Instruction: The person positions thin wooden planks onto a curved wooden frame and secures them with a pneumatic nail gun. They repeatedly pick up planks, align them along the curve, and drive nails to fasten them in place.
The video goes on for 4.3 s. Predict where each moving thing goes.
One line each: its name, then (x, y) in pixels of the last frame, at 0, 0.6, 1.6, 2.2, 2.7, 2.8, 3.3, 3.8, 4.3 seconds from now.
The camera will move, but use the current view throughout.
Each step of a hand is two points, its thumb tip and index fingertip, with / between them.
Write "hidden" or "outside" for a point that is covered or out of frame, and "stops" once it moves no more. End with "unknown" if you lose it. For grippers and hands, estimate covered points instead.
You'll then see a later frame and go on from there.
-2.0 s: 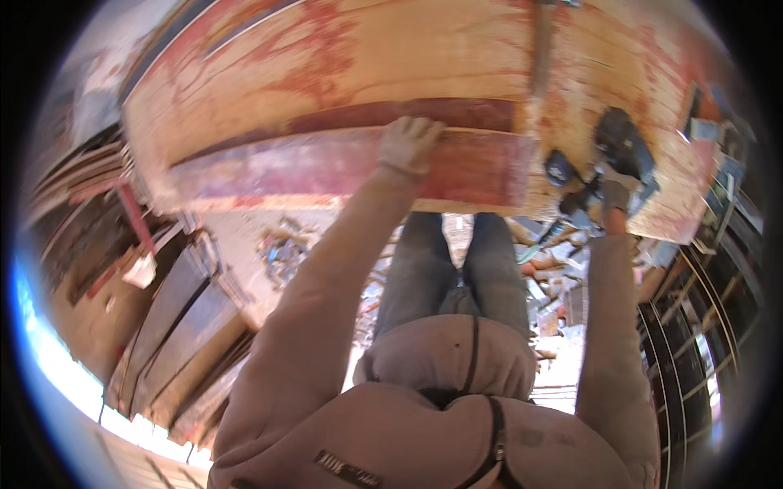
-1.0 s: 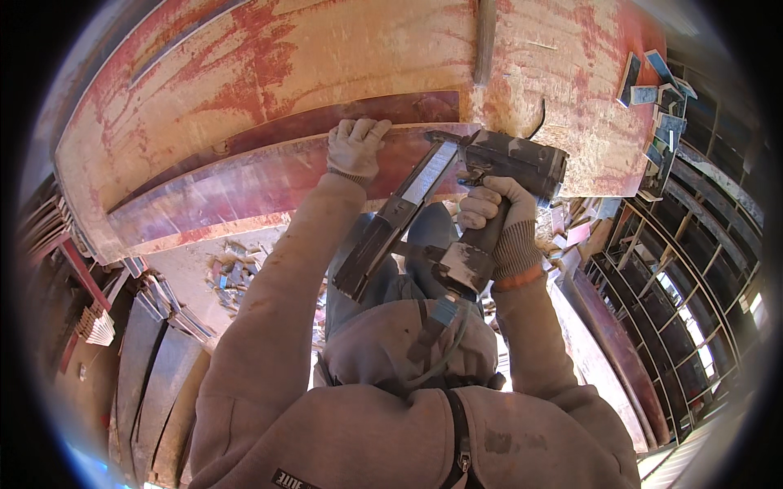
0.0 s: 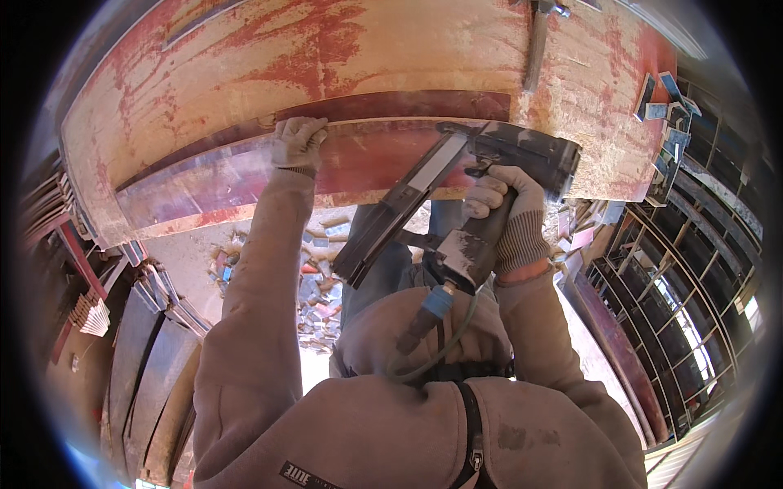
black pneumatic nail gun: (477, 183) (390, 180) (263, 191) (184, 211) (158, 220) (149, 220) (133, 227) (121, 231) (133, 238)
long reddish-brown plywood plank: (330, 159) (256, 177) (195, 196) (155, 213) (147, 209) (139, 212) (130, 219) (129, 221) (130, 227)
left hand: (325, 131)/(328, 121) (262, 142)/(263, 132) (194, 162)/(192, 153) (163, 172)/(162, 166) (155, 178)/(153, 171) (148, 180)/(146, 173) (146, 182)/(144, 176) (146, 191)/(142, 186) (141, 216)/(134, 211)
right hand: (496, 165)/(503, 180) (406, 161)/(414, 181) (274, 172)/(282, 189) (191, 194)/(192, 208) (162, 206)/(166, 219) (154, 208)/(157, 220) (135, 214)/(136, 225) (123, 222)/(123, 233) (132, 226)/(132, 238)

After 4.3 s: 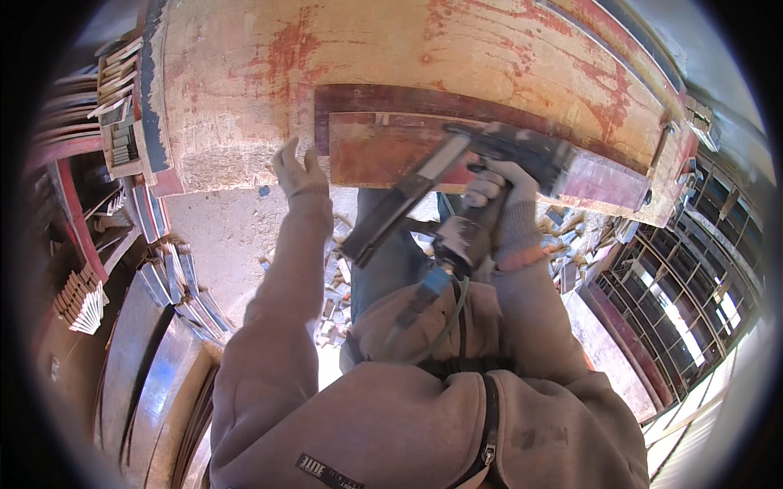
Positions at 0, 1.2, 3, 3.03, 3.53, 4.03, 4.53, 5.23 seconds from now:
black pneumatic nail gun: (481, 175) (651, 190) stops
long reddish-brown plywood plank: (514, 161) (551, 159) (500, 97) (494, 93) (488, 85) (324, 184) (129, 276) (65, 274)
left hand: (317, 151)/(299, 138) (437, 105)/(431, 108) (471, 138)/(460, 103) (451, 132)/(437, 98) (271, 88)/(274, 87) (163, 282)/(156, 258) (211, 402)/(210, 395) unknown
right hand: (499, 160)/(506, 176) (666, 187)/(656, 177) (627, 156)/(635, 155) (628, 157)/(636, 156) (571, 175)/(553, 175) (555, 109)/(541, 100) (141, 338)/(130, 326) (77, 217)/(80, 222)

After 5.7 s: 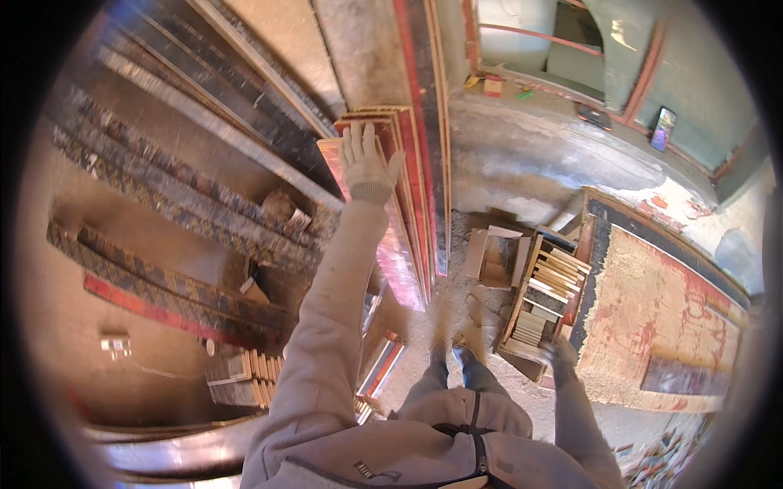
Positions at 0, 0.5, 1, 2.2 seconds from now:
long reddish-brown plywood plank: (385, 238) (403, 230) stops
left hand: (397, 151)/(377, 136) (527, 377)/(521, 374) (617, 403)/(622, 392) (684, 397)/(672, 402)
right hand: (559, 337)/(551, 340) outside outside (713, 389)/(711, 393)

